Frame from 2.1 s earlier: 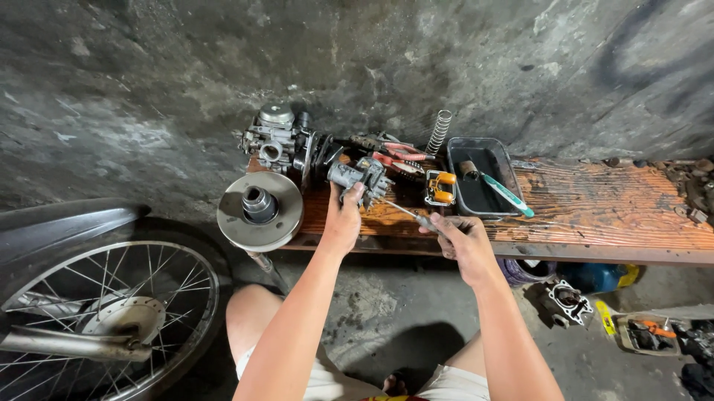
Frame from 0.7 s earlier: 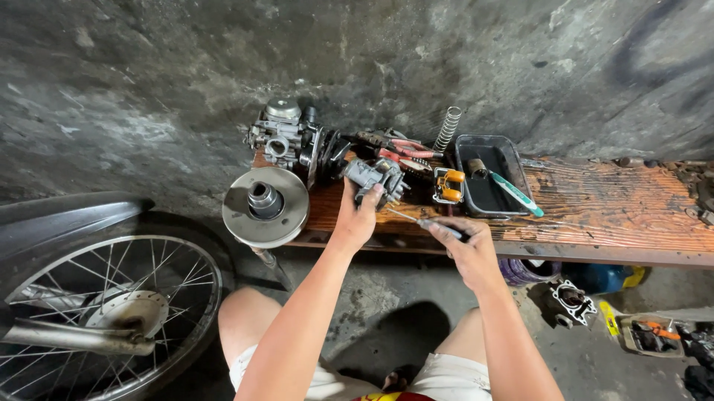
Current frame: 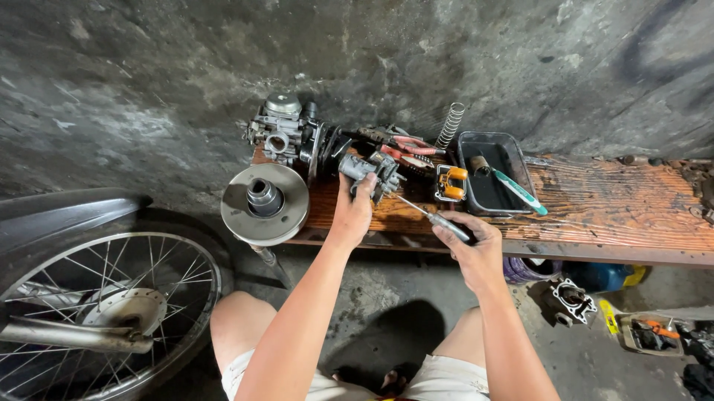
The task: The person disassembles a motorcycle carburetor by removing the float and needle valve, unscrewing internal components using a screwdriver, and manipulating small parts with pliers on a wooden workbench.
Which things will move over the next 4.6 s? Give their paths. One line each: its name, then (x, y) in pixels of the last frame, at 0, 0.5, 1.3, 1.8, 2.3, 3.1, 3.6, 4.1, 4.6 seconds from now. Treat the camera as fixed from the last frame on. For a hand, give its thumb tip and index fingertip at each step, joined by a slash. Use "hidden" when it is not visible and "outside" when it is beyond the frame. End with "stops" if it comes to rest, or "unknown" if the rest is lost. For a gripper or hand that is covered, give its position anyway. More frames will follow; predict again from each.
small grey carburetor body: (371, 173) (371, 172) (370, 172) (369, 170) (369, 171) (367, 165) (361, 161) stops
grey-handled screwdriver: (433, 217) (431, 216) (427, 222) (426, 223) (429, 223) (399, 125) stops
left hand: (369, 180)/(346, 167) (372, 176)/(346, 161) (379, 171)/(349, 160) (373, 177)/(346, 166) (376, 177)/(350, 159) (362, 176)/(345, 163) (369, 164)/(345, 146) (369, 154)/(344, 146) (376, 159)/(347, 144)
right hand: (435, 228)/(441, 217) (431, 229)/(439, 216) (430, 231)/(431, 219) (432, 227)/(427, 223) (425, 235)/(428, 223) (413, 141)/(411, 126) (400, 175)/(395, 191) (387, 183)/(387, 187) (398, 179)/(395, 185)

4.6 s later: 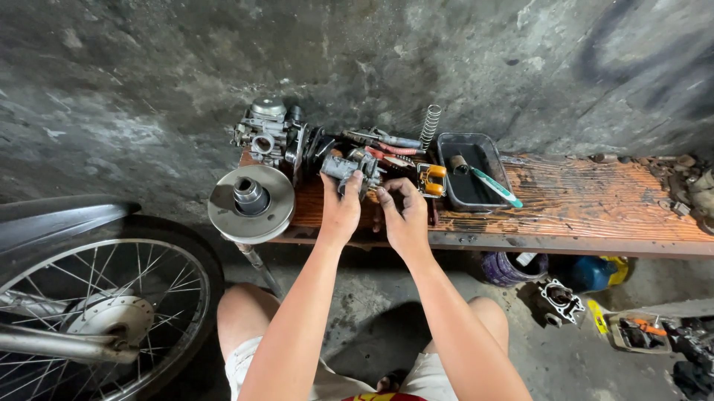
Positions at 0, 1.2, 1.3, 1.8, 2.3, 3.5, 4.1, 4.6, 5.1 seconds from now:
left hand: (362, 170)/(335, 156) (375, 167)/(327, 152) (375, 176)/(341, 157) (369, 174)/(318, 163) (355, 175)/(328, 161) (362, 173)/(319, 162) (361, 180)/(339, 167) stops
right hand: (383, 189)/(380, 194) (399, 169)/(390, 175) (398, 169)/(392, 175) (388, 175)/(386, 173) (389, 172)/(382, 178) (392, 177)/(385, 177) (390, 181)/(386, 177) (387, 180)/(385, 170) (391, 179)/(390, 175)

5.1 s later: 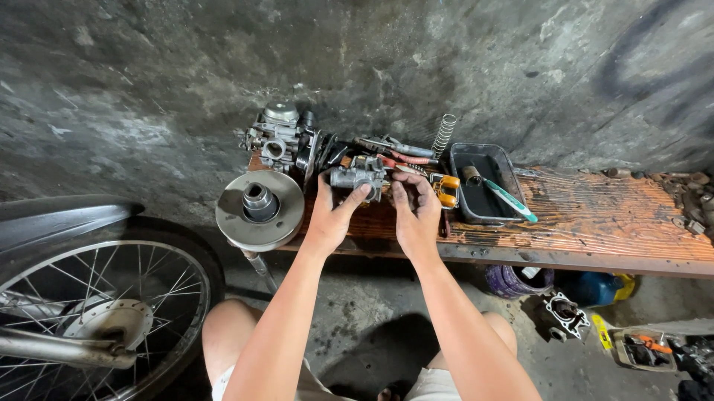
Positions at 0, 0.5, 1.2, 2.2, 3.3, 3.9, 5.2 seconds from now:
small grey carburetor body: (359, 177) (361, 179) (363, 183) (354, 186) (360, 198) (365, 201) (367, 201)
grey-handled screwdriver: (398, 148) (398, 148) (398, 148) (388, 148) (391, 196) (413, 202) (418, 205)
small brass jet: (389, 183) (418, 188) hidden hidden hidden hidden hidden
left hand: (370, 181)/(348, 169) (369, 187)/(346, 169) (370, 195)/(349, 178) (372, 215)/(329, 189) (383, 232)/(340, 179) (373, 223)/(356, 176) (375, 212)/(353, 198)
right hand: (398, 183)/(397, 179) (427, 195)/(429, 191) (468, 200)/(469, 197) (411, 165)/(407, 156) (401, 211)/(394, 200) (395, 206)/(406, 231) (398, 207)/(410, 234)

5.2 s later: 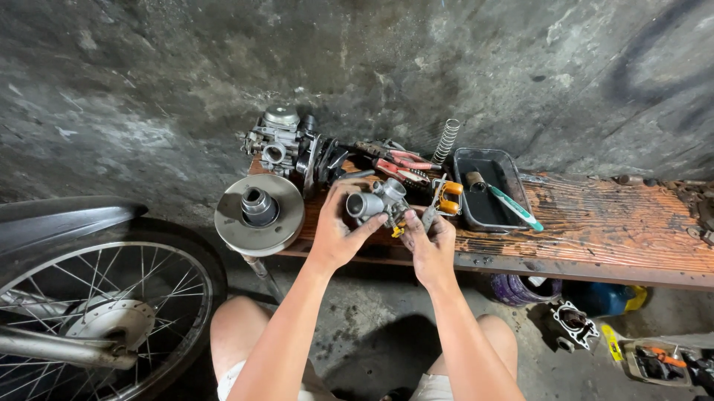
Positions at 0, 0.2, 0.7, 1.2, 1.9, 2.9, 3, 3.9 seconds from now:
small grey carburetor body: (378, 204) (377, 203) (380, 208) (380, 206) (369, 191) (374, 192) (373, 191) (368, 188)
grey-handled screwdriver: (431, 209) (428, 208) (428, 210) (428, 208) (412, 208) (413, 199) (399, 199) (404, 202)
left hand: (386, 215)/(364, 201) (385, 214)/(362, 198) (382, 202)/(375, 201) (383, 208)/(375, 189) (378, 206)/(367, 183) (382, 205)/(373, 181) (382, 204)/(372, 180) (379, 204)/(365, 181)
right hand: (409, 210)/(421, 238) (407, 207)/(416, 234) (407, 206)/(418, 235) (408, 203)/(422, 236) (397, 207)/(396, 231) (394, 207)/(399, 225) (393, 221)/(400, 218) (391, 203)/(391, 225)

